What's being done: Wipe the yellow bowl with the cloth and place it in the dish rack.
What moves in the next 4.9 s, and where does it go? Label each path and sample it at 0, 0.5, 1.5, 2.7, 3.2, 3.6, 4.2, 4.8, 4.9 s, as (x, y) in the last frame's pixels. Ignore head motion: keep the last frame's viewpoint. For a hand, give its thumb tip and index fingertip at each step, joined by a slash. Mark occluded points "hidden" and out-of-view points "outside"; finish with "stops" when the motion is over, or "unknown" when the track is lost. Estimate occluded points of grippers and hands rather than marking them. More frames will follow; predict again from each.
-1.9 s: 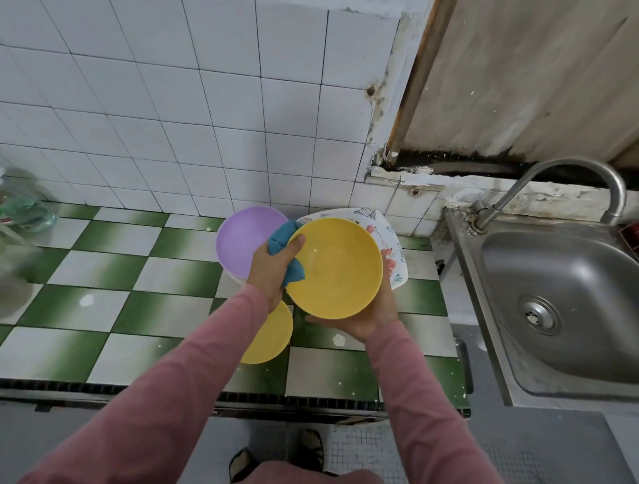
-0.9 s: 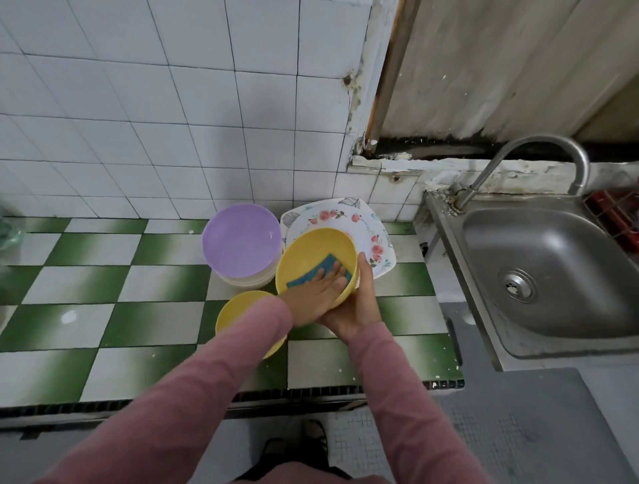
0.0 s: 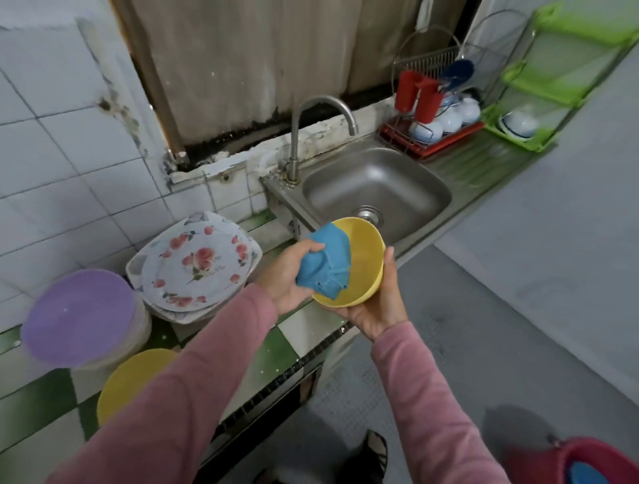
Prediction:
yellow plastic bowl: (351, 261) (538, 244) (560, 145) (546, 84) stops
blue cloth: (326, 261) (538, 229) (534, 122) (515, 91) (503, 119) (486, 176) (466, 329) (248, 424) (216, 430)
left hand: (324, 250)/(336, 245) (529, 212)/(542, 212) (546, 119)/(535, 111) (519, 89)/(512, 84) (508, 115)/(498, 114) (488, 169)/(480, 171) (461, 318)/(457, 322) (249, 405)/(229, 425) (215, 411)/(196, 429)
right hand: (386, 250)/(339, 255) (609, 233)/(538, 234) (585, 120)/(576, 134) (543, 75)/(559, 64) (521, 114)/(510, 112) (496, 155)/(493, 160) (448, 275)/(444, 282) (265, 324)/(262, 330) (244, 328)/(241, 333)

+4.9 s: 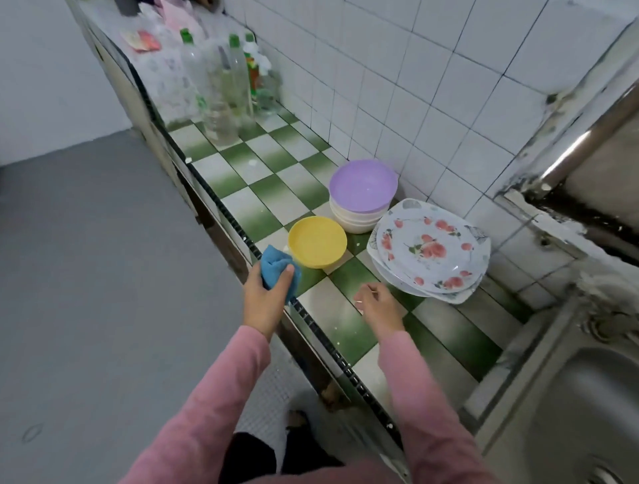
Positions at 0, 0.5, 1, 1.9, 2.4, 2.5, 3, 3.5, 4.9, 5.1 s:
yellow plastic bowl: (318, 242) (318, 242) (319, 244) (379, 247) (603, 405) outside outside outside (406, 224) (401, 217)
blue cloth: (280, 270) (286, 209) (282, 199) (360, 191) (509, 302) (541, 334) (624, 426) (613, 411) (404, 239) (404, 238)
left hand: (291, 266)/(281, 257) (294, 206)/(290, 202) (290, 198)/(289, 196) (371, 186)/(373, 183) (528, 305)/(524, 294) (564, 341)/(561, 327) outside outside/(635, 405) (409, 257)/(425, 236) (409, 246)/(417, 254)
right hand: (363, 288)/(360, 288) (330, 247)/(337, 262) (321, 266)/(330, 266) (385, 280)/(388, 273) (595, 466)/(607, 466) outside outside outside (451, 232)/(424, 233) (445, 226)/(411, 229)

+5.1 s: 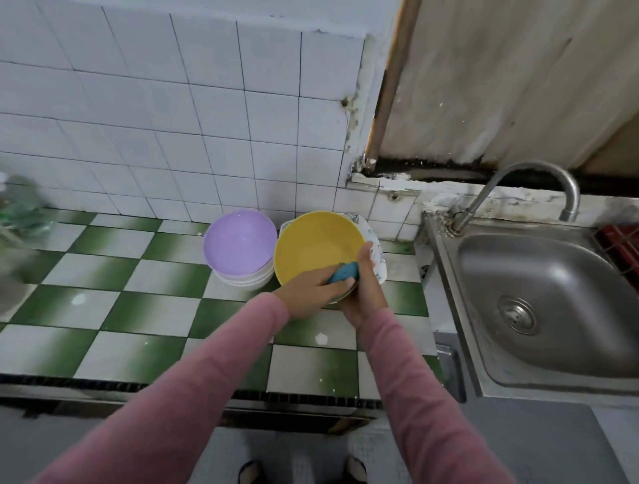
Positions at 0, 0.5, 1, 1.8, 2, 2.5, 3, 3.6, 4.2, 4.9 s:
yellow plastic bowl: (319, 255) (299, 262) (322, 251) (320, 264) (320, 264) (319, 260) (335, 252) (351, 241) (358, 278) (376, 259)
blue cloth: (343, 273) (296, 253) (296, 255) (302, 274) (291, 250) (334, 268) (331, 282) (308, 256) (356, 223) (367, 228)
left hand: (356, 279)/(360, 277) (323, 271)/(310, 235) (317, 270)/(309, 246) (320, 290)/(310, 275) (310, 272)/(310, 236) (338, 287)/(348, 259) (337, 293)/(340, 284) (338, 238)/(333, 230) (375, 228)/(380, 209) (380, 228)/(375, 205)
right hand: (363, 242)/(327, 256) (342, 239)/(321, 242) (364, 227)/(345, 236) (360, 234)/(337, 249) (358, 238)/(333, 249) (358, 230)/(338, 250) (371, 220)/(348, 238) (374, 259)/(356, 254) (365, 229)/(352, 222) (392, 227)/(372, 230)

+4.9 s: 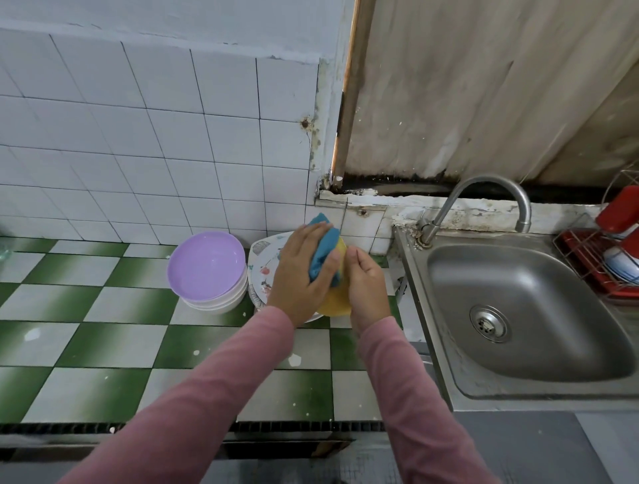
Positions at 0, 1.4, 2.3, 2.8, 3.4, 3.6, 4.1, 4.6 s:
yellow plastic bowl: (335, 279) (327, 281) (488, 356) outside outside outside outside outside
blue cloth: (323, 248) (324, 255) (421, 332) outside outside outside outside outside
left hand: (335, 248)/(332, 225) (325, 243)/(332, 230) (430, 292)/(455, 313) outside outside outside outside outside
right hand: (350, 247)/(330, 250) (346, 257)/(327, 256) (589, 375)/(560, 357) outside outside outside outside outside

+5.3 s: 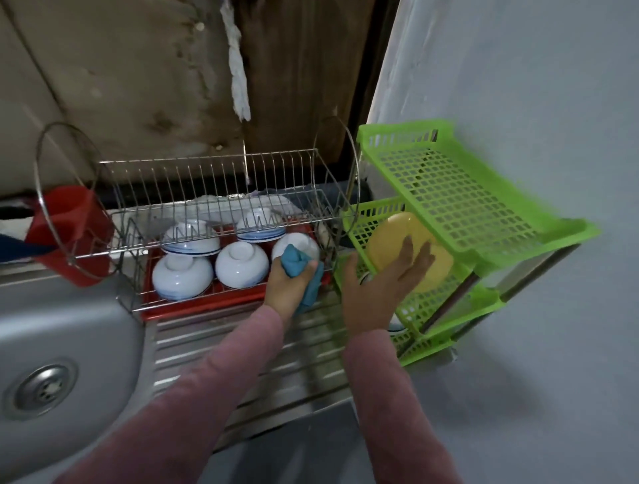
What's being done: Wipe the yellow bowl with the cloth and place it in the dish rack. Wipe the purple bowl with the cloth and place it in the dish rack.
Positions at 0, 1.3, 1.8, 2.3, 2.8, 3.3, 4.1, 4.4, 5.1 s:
blue cloth: (303, 271) outside hidden outside outside outside outside outside outside
left hand: (315, 265)/(303, 259) outside unknown
right hand: (356, 248)/(405, 238) outside outside outside outside outside outside outside outside

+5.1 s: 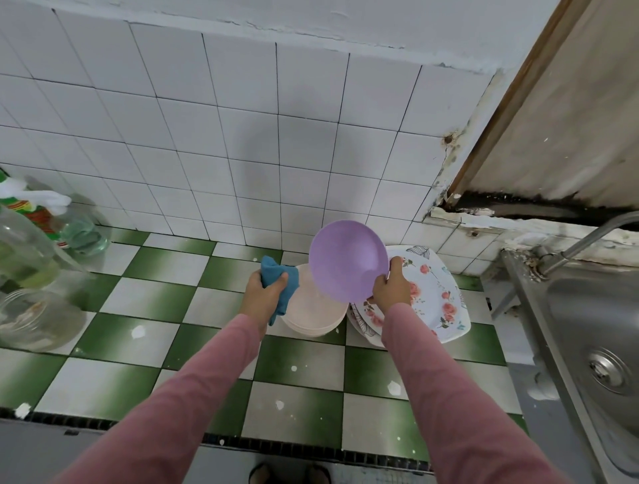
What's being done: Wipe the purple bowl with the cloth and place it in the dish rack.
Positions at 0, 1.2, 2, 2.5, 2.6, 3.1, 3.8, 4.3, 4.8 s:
purple plastic bowl: (348, 261) (341, 237) (332, 245) (330, 250) (334, 247) (317, 250) (332, 254) (301, 258) (331, 266)
blue cloth: (280, 283) (274, 282) (305, 231) (354, 281) (355, 285) (318, 242) (323, 279) (320, 240) (319, 288)
left hand: (285, 273)/(275, 270) (279, 270)/(271, 268) (312, 230)/(300, 211) (355, 289)/(358, 269) (353, 284)/(360, 282) (326, 256)/(320, 218) (310, 281)/(324, 272) (319, 237)/(321, 226) (321, 284)/(318, 281)
right hand: (386, 279)/(386, 272) (370, 274)/(374, 260) (368, 240)/(354, 251) (373, 236)/(357, 246) (379, 238)/(361, 243) (355, 235)/(342, 239) (377, 242)/(354, 242) (349, 238)/(330, 245) (382, 238)/(355, 245)

